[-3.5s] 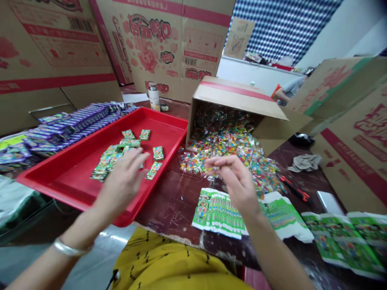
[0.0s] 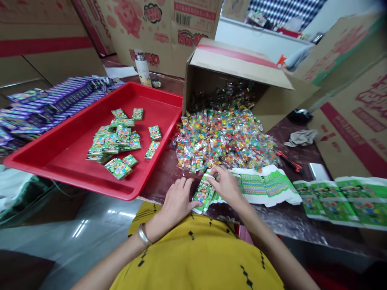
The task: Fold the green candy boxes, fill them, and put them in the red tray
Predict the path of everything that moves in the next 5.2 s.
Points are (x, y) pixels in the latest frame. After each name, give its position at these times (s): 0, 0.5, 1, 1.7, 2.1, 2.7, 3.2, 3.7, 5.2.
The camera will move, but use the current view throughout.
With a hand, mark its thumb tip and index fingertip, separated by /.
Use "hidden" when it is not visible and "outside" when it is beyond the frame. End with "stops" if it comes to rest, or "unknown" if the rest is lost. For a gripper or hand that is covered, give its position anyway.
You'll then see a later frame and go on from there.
green candy box: (204, 194) (198, 181) (196, 177) (195, 185) (193, 187) (186, 199) (176, 178) (187, 174) (187, 179)
left hand: (201, 201)/(194, 182) (200, 185)/(205, 175) (194, 177)/(196, 177) (191, 183)/(191, 174) (190, 185)/(188, 173) (184, 191)/(184, 186) (175, 185)/(173, 176) (187, 185)/(187, 176) (188, 181)/(184, 164)
right hand: (206, 177)/(210, 177) (203, 180)/(199, 172) (200, 177)/(202, 177) (198, 174)/(200, 175) (193, 173)/(197, 173) (196, 178)/(192, 178) (197, 159)/(194, 159) (193, 158)/(190, 157) (188, 169)/(191, 165)

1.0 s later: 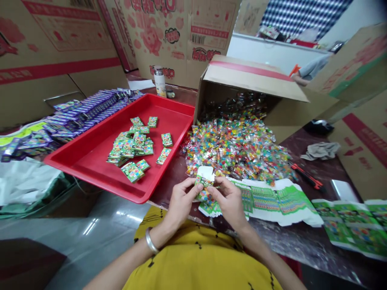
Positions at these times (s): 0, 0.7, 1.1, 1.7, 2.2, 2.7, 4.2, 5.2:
green candy box: (204, 185) (203, 194) (201, 196) (194, 207) (184, 185) (196, 182) (196, 187) (149, 154)
left hand: (204, 185)/(205, 185) (200, 191)/(201, 182) (199, 193)/(198, 181) (193, 198)/(193, 193) (184, 192)/(183, 183) (196, 193)/(196, 183) (197, 189)/(194, 172) (206, 201)/(203, 179)
right hand: (209, 186)/(211, 186) (207, 183)/(209, 184) (203, 181)/(206, 182) (205, 186)/(201, 186) (207, 167)/(204, 167) (203, 166)/(200, 165) (198, 177)/(201, 173) (215, 190)/(219, 188)

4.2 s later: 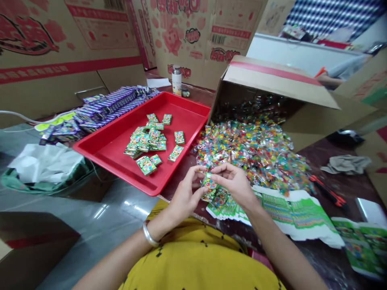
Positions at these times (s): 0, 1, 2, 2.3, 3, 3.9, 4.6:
green candy box: (209, 187) (164, 149) stops
green candy box: hidden (222, 198) (221, 186) (218, 183) (215, 184) (214, 194) (213, 193)
left hand: (209, 189)/(207, 172) (215, 202)/(214, 180) (221, 200)/(218, 179) (219, 191)/(222, 180) (217, 184)/(219, 182) (213, 189)/(209, 177) (212, 189)/(216, 175)
right hand: (211, 177)/(214, 173) (224, 192)/(228, 190) (232, 175)/(232, 182) (221, 194)/(219, 177) (223, 186)/(225, 178) (219, 180)/(223, 181) (218, 183)/(219, 183)

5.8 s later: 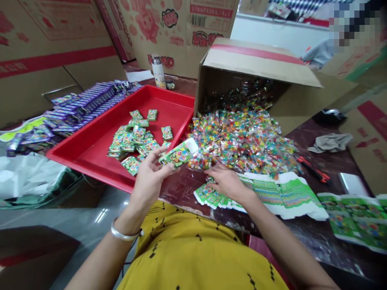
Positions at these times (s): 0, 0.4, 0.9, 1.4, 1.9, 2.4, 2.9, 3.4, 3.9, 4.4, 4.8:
green candy box: (178, 154) (200, 171) (209, 175) (207, 180) (207, 181) (200, 176) (176, 151) (158, 131) stops
green candy box: hidden hidden hidden hidden hidden hidden hidden (212, 186) (212, 184) (209, 180) (205, 181)
clear candy packet: hidden (225, 155) (210, 153) hidden hidden hidden hidden hidden hidden hidden hidden
left hand: (176, 164)/(168, 150) (198, 181)/(196, 172) (210, 181)/(206, 172) (207, 180)/(204, 170) (205, 182)/(201, 166) (199, 174)/(195, 163) (174, 152)/(171, 140) (212, 200)/(209, 177) (208, 183)/(206, 182) (215, 190)/(216, 171) (210, 186)/(216, 183)
right hand: (208, 184)/(205, 177) (229, 157)/(228, 148) (212, 163)/(205, 164) (209, 167)/(212, 164) (205, 166)/(209, 170) (199, 199)/(197, 161) (210, 186)/(222, 142) (220, 181)/(221, 176) (224, 177)/(223, 178) (217, 183)/(213, 170) (213, 181)/(217, 173)

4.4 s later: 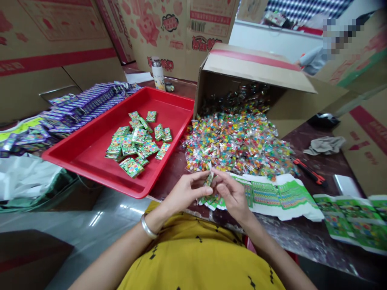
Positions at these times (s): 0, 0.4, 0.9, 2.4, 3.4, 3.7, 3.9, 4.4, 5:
green candy box: (209, 181) (205, 182) (205, 179) (201, 193) (205, 175) (203, 173) (204, 176) (205, 181) (204, 182)
left hand: (214, 191)/(215, 172) (210, 187)/(215, 184) (205, 182)/(197, 164) (201, 187)/(199, 180) (206, 183)/(205, 174) (204, 181)/(202, 174) (205, 182)/(201, 173) (207, 184)/(204, 171) (202, 184)/(201, 164)
right hand: (216, 184)/(213, 171) (213, 182)/(217, 174) (211, 174)/(213, 163) (209, 178)/(207, 171) (215, 156)/(215, 158) (211, 165)/(207, 163) (210, 165)/(206, 169) (207, 173)/(206, 173) (205, 166)/(209, 171)

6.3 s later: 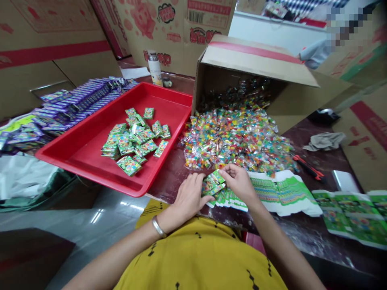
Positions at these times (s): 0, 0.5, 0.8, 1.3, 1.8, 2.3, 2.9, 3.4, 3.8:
green candy box: (213, 183) (208, 185) (202, 176) (201, 175) (200, 187) (202, 187) (200, 188) stops
left hand: (211, 198)/(206, 178) (208, 198)/(213, 184) (204, 182)/(210, 177) (201, 181)/(192, 160) (199, 182)/(193, 170) (199, 184)/(200, 165) (199, 185)/(199, 168) (199, 186)/(202, 173) (199, 191)/(198, 176)
right hand: (218, 170)/(221, 176) (209, 191)/(213, 184) (214, 175)/(215, 164) (206, 172)/(207, 159) (205, 172)/(211, 167) (203, 166)/(209, 173) (203, 180)/(203, 174) (204, 179)/(202, 176) (206, 181)/(205, 180)

